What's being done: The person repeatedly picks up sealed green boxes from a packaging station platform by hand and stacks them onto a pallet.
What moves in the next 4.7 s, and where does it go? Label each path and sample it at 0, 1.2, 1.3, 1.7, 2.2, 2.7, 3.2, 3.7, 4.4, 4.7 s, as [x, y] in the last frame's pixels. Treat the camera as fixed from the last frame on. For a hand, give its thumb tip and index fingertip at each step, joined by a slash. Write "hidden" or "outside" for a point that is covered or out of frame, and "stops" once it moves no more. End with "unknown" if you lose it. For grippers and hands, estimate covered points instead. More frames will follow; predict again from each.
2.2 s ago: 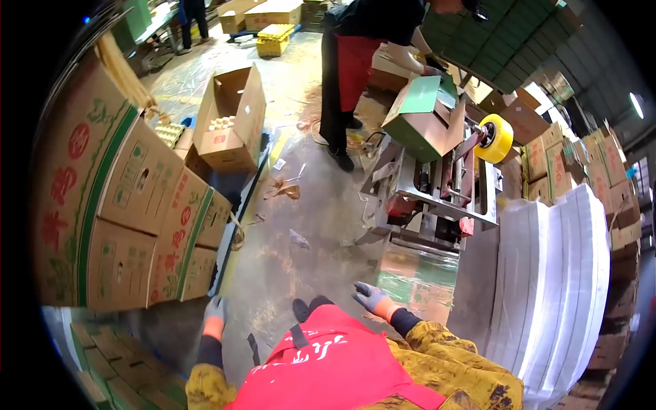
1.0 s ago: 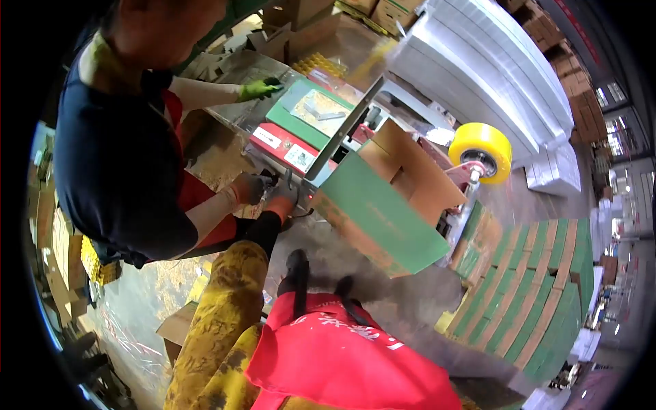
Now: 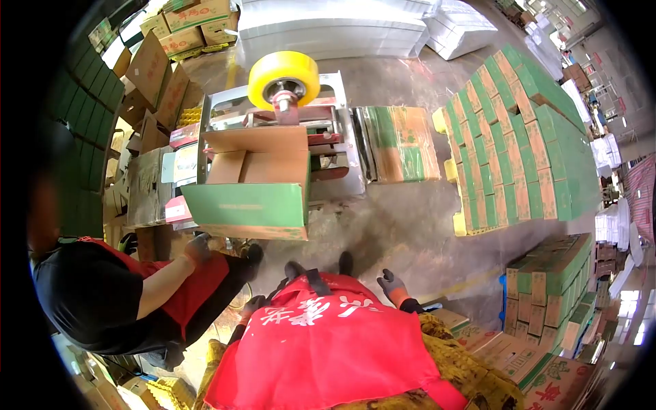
sealed green cardboard box: hidden hidden hidden [372, 138] [372, 138] [373, 133] [391, 156] [413, 164] [468, 163] [454, 150]
left hand: [261, 297]/[264, 295] [266, 294]/[266, 298] [264, 292]/[267, 296] [263, 293]/[265, 295] [264, 235]/[284, 235] [370, 216]/[362, 211] [396, 174]/[384, 172] [388, 239]/[383, 240] [477, 187]/[466, 182] [468, 166]/[459, 166]
right hand: [377, 280]/[383, 271] [384, 275]/[385, 268] [384, 276]/[385, 269] [382, 277]/[385, 267] [392, 250]/[395, 245] [385, 117]/[391, 101] [419, 152]/[416, 146] [434, 166]/[428, 163] [494, 168]/[480, 158] [472, 154]/[462, 146]

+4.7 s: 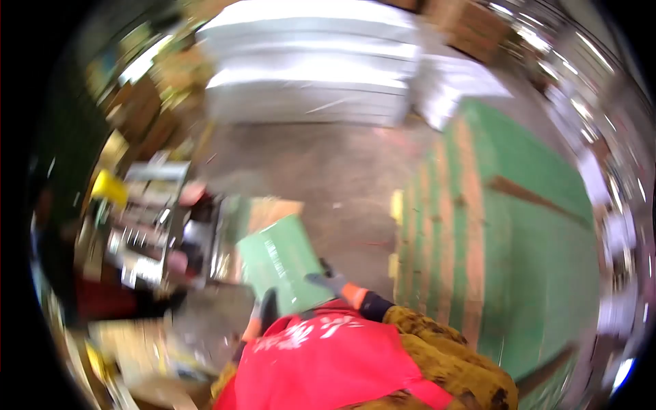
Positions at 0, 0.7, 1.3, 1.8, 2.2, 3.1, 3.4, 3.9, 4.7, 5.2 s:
sealed green cardboard box: [284, 266] [262, 270] [253, 281] [231, 243] [246, 219] [274, 215] [257, 239] [259, 243] [287, 251] [285, 251]
sealed green cardboard box: hidden hidden hidden hidden hidden hidden [190, 227] [191, 232] [223, 239] [224, 241]
left hand: [272, 295]/[277, 289] [267, 293]/[271, 289] [258, 309]/[258, 304] [237, 264]/[239, 264] [265, 227]/[268, 237] [296, 221]/[297, 238] [270, 259]/[273, 276] [288, 244]/[288, 248] [319, 253]/[322, 257] [321, 250]/[324, 253]
right hand: [307, 277]/[318, 260] [284, 255]/[283, 246] [273, 271]/[277, 261] [249, 227]/[252, 219] [258, 190]/[249, 196] [288, 181]/[279, 193] [245, 200]/[221, 201] [203, 207]/[203, 209] [230, 215]/[229, 217] [211, 214]/[208, 223]

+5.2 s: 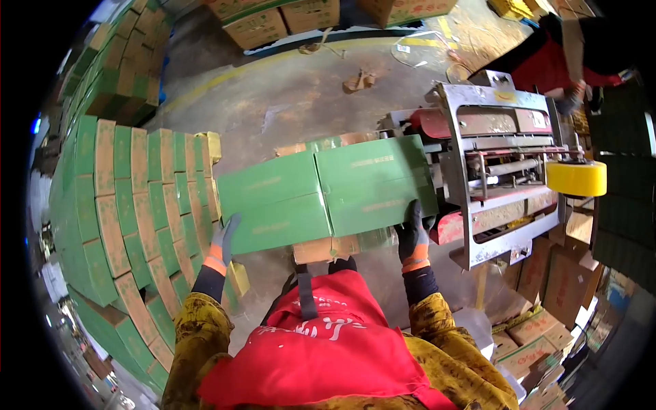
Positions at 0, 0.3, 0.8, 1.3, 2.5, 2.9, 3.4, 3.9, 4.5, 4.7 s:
sealed green cardboard box: [274, 203] [224, 239] [196, 353] [233, 311] [214, 273] [227, 305] outside outside [125, 395] [110, 374]
sealed green cardboard box: [375, 184] [341, 169] [172, 261] [172, 261] [196, 210] [182, 260] [181, 370] [127, 385] [106, 389] [91, 366]
left hand: [233, 219]/[238, 215] [198, 269]/[199, 256] [197, 377]/[195, 361] [221, 330]/[226, 323] [207, 288]/[208, 287] [225, 325]/[227, 322] outside outside [138, 404]/[135, 400] [121, 387]/[119, 383]
right hand: [407, 216]/[409, 201] [391, 199]/[392, 176] [286, 323]/[297, 297] [253, 258]/[260, 242] [240, 215]/[256, 204] [233, 240]/[241, 219] [174, 377]/[165, 358] [121, 405]/[119, 398] [89, 365]/[88, 361] [75, 340]/[74, 335]

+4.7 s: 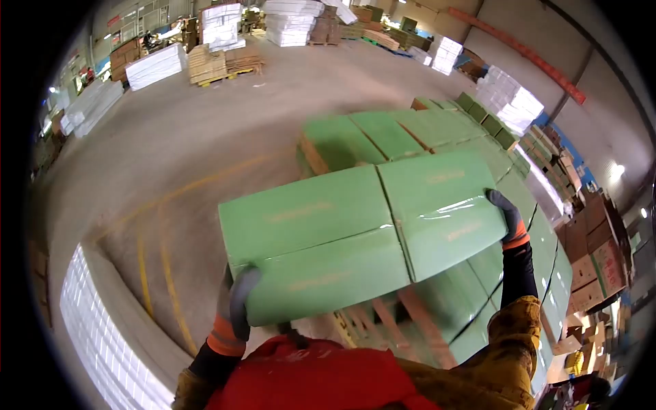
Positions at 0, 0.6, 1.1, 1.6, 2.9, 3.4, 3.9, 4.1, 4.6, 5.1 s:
sealed green cardboard box: [316, 246] [340, 131] [352, 148] [368, 144] hidden hidden hidden hidden hidden hidden
sealed green cardboard box: [444, 213] [404, 101] [403, 109] [408, 108] hidden hidden hidden hidden hidden hidden
sealed green cardboard box: hidden hidden hidden hidden [549, 409] [549, 409] [549, 409] [549, 409] [562, 381] [572, 377]
left hand: [247, 275]/[250, 256] [313, 125]/[308, 126] [320, 134]/[295, 131] [326, 129]/[300, 131] outside outside [534, 386]/[527, 388] [535, 379]/[530, 376] [543, 367]/[537, 370] [552, 365]/[546, 368]
right hand: [495, 196]/[484, 190] [438, 100]/[433, 102] [429, 106]/[429, 109] [435, 104]/[436, 108] outside outside outside outside outside outside

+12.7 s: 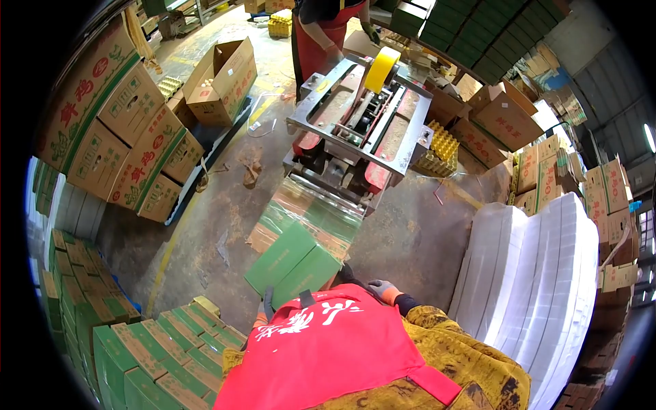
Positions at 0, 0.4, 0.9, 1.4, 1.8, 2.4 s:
sealed green cardboard box: hidden [330, 168] [330, 168] [319, 166] [296, 185] [271, 211]
right hand: [368, 287]/[369, 285] [367, 287]/[368, 285] [361, 276]/[364, 271] [330, 217]/[333, 182] [304, 250]/[306, 224] [330, 198]/[332, 192]

